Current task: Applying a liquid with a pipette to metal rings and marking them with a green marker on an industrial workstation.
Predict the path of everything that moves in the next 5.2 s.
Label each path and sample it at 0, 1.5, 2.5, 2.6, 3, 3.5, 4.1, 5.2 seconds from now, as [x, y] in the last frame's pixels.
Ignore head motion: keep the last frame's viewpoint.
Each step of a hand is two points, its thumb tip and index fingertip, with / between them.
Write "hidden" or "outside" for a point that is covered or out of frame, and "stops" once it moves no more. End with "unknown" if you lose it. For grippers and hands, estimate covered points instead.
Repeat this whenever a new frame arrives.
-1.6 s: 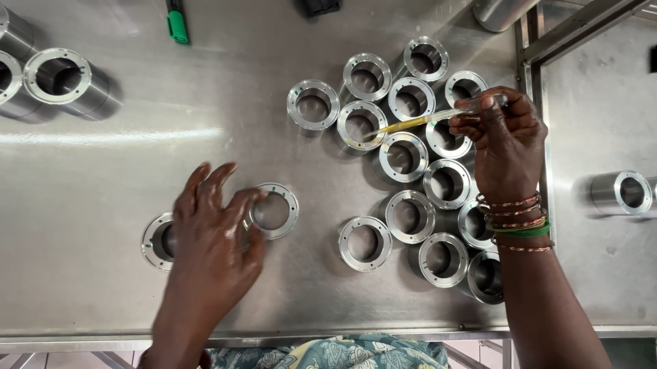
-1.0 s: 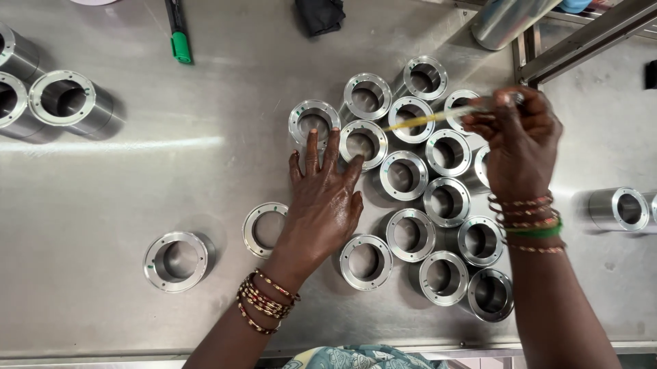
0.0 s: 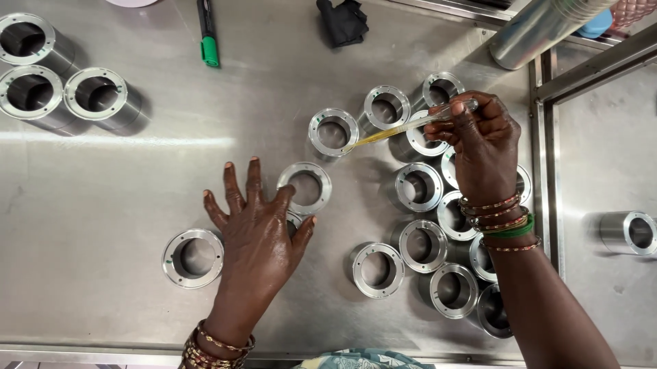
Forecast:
clear plastic pipette: [413, 124] [448, 101] [488, 116] [486, 118] [510, 137] [526, 116] [536, 142] [534, 85]
steel ring: [334, 132] [300, 144] [314, 142] stops
steel ring: [387, 108] [387, 108] [403, 118] [404, 118] [373, 135] stops
steel ring: [428, 133] [428, 133] [428, 133] [428, 133] [428, 133] [428, 133] [447, 138] [421, 145]
left hand: [315, 221]/[291, 190] [325, 182]/[287, 150] [402, 185]/[387, 129] [401, 184]/[387, 130] [369, 186]/[350, 131] [401, 186]/[387, 130] [443, 172]/[430, 142] [381, 188]/[359, 149]
right hand: [461, 106]/[455, 99] [506, 82]/[501, 78] [547, 101]/[540, 98] [544, 102]/[537, 100] [569, 124]/[563, 119] [587, 106]/[580, 104] [600, 131]/[592, 127] [588, 74]/[581, 74]

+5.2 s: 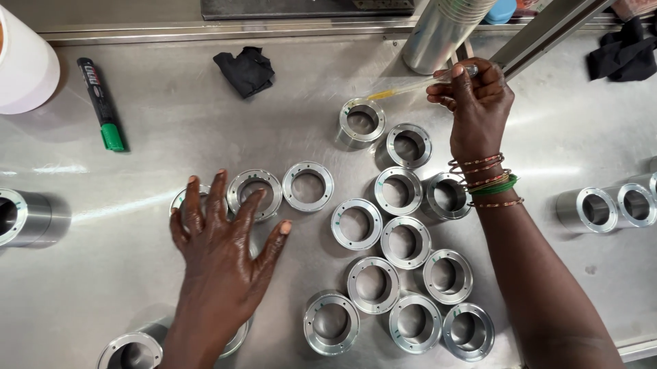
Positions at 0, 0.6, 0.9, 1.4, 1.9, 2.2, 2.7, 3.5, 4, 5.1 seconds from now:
clear plastic pipette: [419, 85] [445, 97] [459, 116] [469, 145] [491, 131] [488, 143] [456, 150] [472, 171] [489, 178] [526, 187]
left hand: [286, 230]/[260, 193] [224, 247]/[201, 210] [200, 259]/[180, 224] [192, 260]/[172, 233] [179, 263]/[158, 239] [172, 265]/[152, 241] [166, 268]/[143, 245] [168, 268]/[149, 245] [170, 268]/[148, 247] [175, 266]/[147, 248]
right hand: [460, 66]/[457, 66] [495, 78]/[492, 79] [511, 98]/[507, 96] [525, 127]/[521, 124] [543, 118]/[539, 116] [541, 129]/[536, 127] [499, 133]/[496, 130] [525, 156]/[521, 149] [545, 164]/[540, 159] [584, 178]/[582, 171]

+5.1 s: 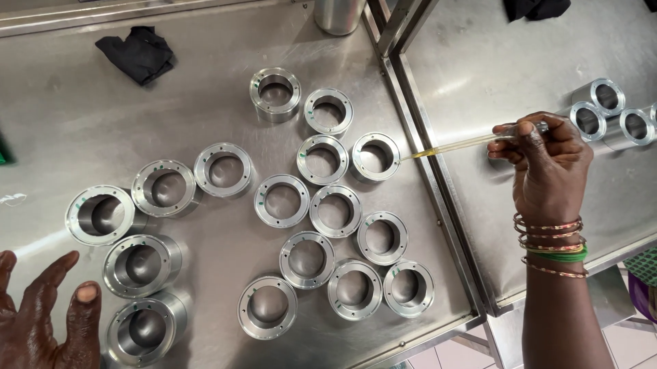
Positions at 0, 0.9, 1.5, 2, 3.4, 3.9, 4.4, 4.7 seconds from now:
clear plastic pipette: [472, 141] [364, 156] [331, 147] [362, 189] [384, 188] [381, 171] [405, 186] [418, 165]
left hand: [100, 282]/[66, 267] [61, 328]/[34, 302] [64, 328]/[38, 300] [47, 333]/[26, 305] [57, 339]/[22, 309] [55, 340]/[16, 310] [53, 343]/[15, 313] [48, 346]/[16, 316]
right hand: [527, 125]/[526, 118] [405, 131]/[400, 124] [372, 120]/[367, 112] [403, 162]/[399, 154] [427, 161]/[423, 158] [429, 147]/[425, 141] [454, 162]/[448, 158] [464, 145]/[460, 143]

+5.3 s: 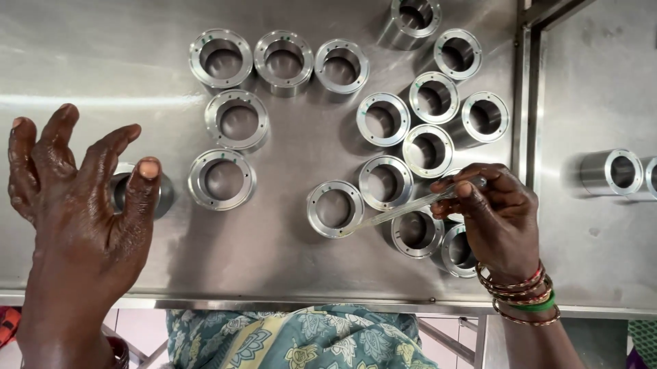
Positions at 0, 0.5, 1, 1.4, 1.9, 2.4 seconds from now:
clear plastic pipette: [416, 205] [435, 172] [409, 162] outside outside outside
left hand: [156, 169]/[133, 141] [157, 167]/[137, 140] [139, 164]/[122, 135] [41, 228]/[9, 216] [51, 250]/[36, 242] [5, 255]/[34, 256]
right hand: [467, 186]/[458, 178] [494, 157]/[487, 148] [457, 144]/[453, 134] outside outside outside

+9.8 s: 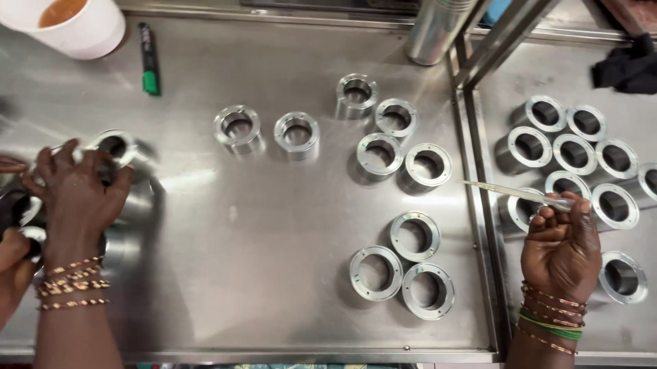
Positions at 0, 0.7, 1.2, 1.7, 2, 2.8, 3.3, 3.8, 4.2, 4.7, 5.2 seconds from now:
clear plastic pipette: [518, 194] [503, 211] [481, 172] [395, 122] [391, 121] [373, 138] [406, 112] outside [62, 2] outside [447, 208]
steel ring: [297, 132] [297, 132] [268, 168] [241, 188] [238, 189] [231, 184] [200, 196] hidden hidden hidden hidden
steel ring: [356, 92] [357, 105] [313, 124] [277, 140] [276, 140] [269, 134] [229, 144] [104, 163] [78, 162] [56, 163] hidden
steel ring: [395, 118] [393, 129] [354, 140] [319, 154] [317, 154] [312, 148] [277, 157] [151, 140] [121, 131] [102, 128] hidden
steel ring: [379, 155] [374, 168] [339, 182] [310, 198] [308, 197] [302, 193] [261, 201] [160, 183] [141, 172] hidden hidden
steel ring: [56, 166] [55, 185] [55, 185] [55, 185] [55, 185] hidden hidden hidden hidden hidden hidden
left hand: [144, 175]/[122, 158] [369, 171]/[377, 125] [332, 181]/[339, 140] [305, 195]/[309, 158] [306, 195]/[308, 157] [300, 191]/[307, 152] [261, 196]/[268, 157] [158, 185]/[145, 144] [140, 177]/[118, 142] [162, 155]/[134, 139] [233, 168]/[222, 161]
right hand: [593, 205]/[571, 203] [580, 219]/[558, 210] [547, 167]/[535, 166] [435, 101]/[428, 103] [426, 103]/[421, 103] [406, 117]/[400, 114] [457, 94]/[448, 94] outside outside outside [512, 187]/[495, 186]

